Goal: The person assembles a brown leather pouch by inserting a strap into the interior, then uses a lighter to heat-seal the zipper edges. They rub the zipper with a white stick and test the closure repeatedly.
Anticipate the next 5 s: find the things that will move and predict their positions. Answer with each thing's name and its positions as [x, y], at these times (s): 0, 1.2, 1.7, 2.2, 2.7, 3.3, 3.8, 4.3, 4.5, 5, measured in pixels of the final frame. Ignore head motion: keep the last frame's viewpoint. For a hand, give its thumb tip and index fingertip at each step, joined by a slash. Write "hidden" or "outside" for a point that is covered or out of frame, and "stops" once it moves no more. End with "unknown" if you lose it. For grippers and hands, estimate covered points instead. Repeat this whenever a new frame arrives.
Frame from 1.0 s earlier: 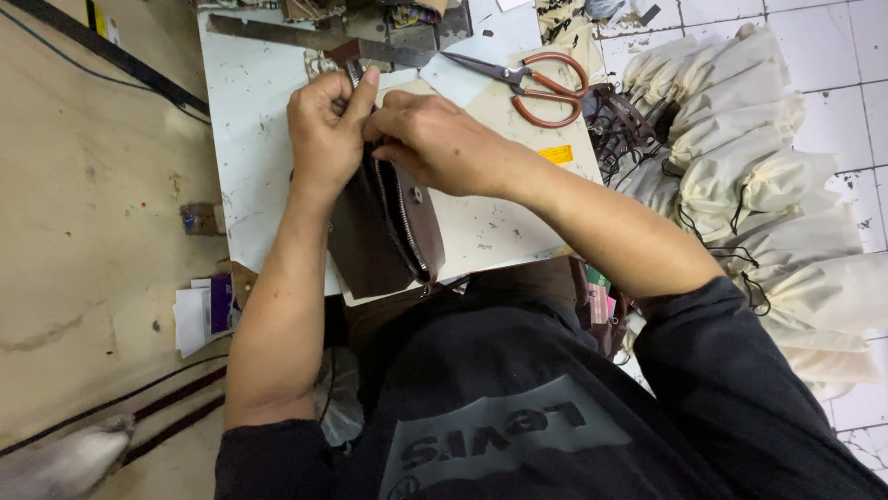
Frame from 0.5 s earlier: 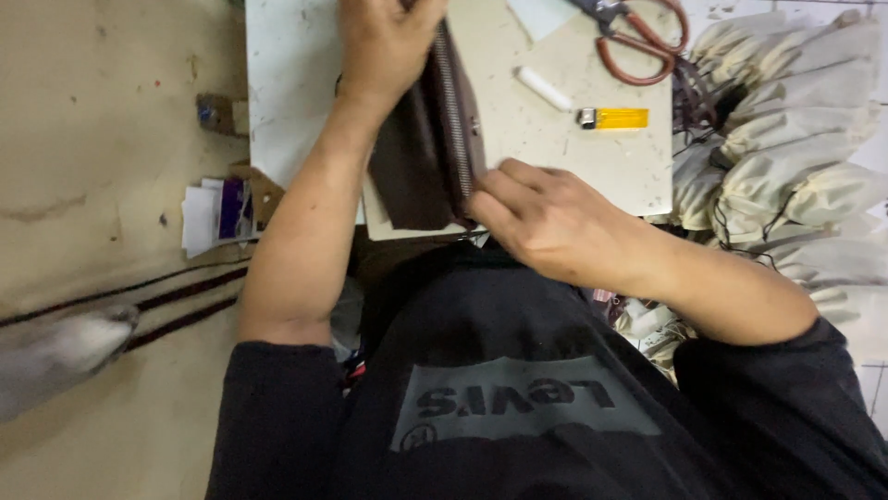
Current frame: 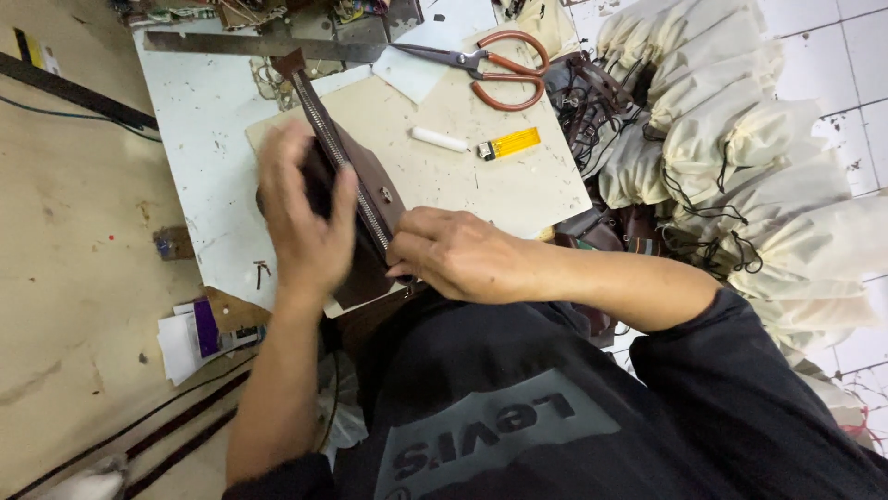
brown leather zipper pouch: [354, 201] [319, 216] [319, 216] [329, 216] [348, 212] [391, 200] [363, 212] [375, 207] [394, 209] [374, 219]
left hand: [347, 165]/[300, 132] [418, 282]/[394, 272] [427, 275]/[387, 275] [415, 274]/[405, 286] [312, 28]/[325, 66] [368, 41]/[381, 62] [322, 43]/[325, 100] [386, 78]/[371, 122] [383, 95]/[371, 122] [378, 90]/[376, 120]

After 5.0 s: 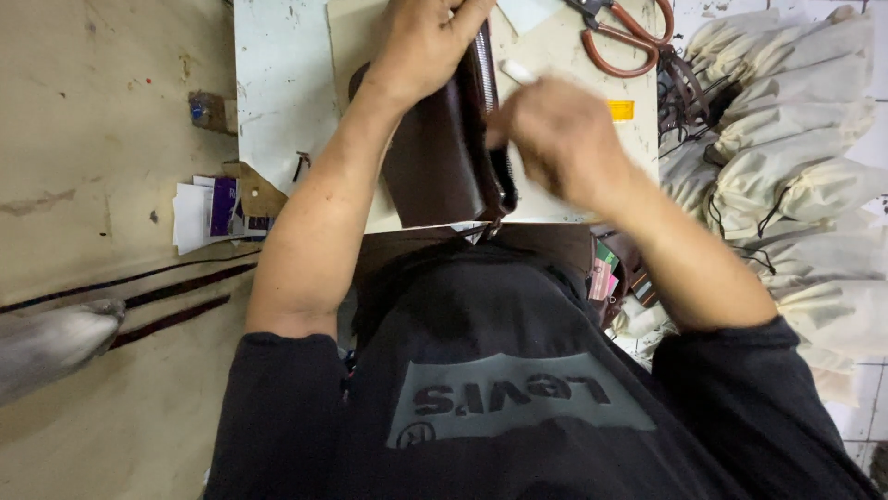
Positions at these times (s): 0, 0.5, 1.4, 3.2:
brown leather zipper pouch: [447, 139] [473, 168] [443, 124] [441, 135]
left hand: outside/[475, 34] [527, 28]/[477, 62] [512, 230]/[508, 191] [496, 249]/[466, 248]
right hand: [514, 125]/[495, 138] [519, 115]/[523, 126] [506, 147]/[509, 150] outside

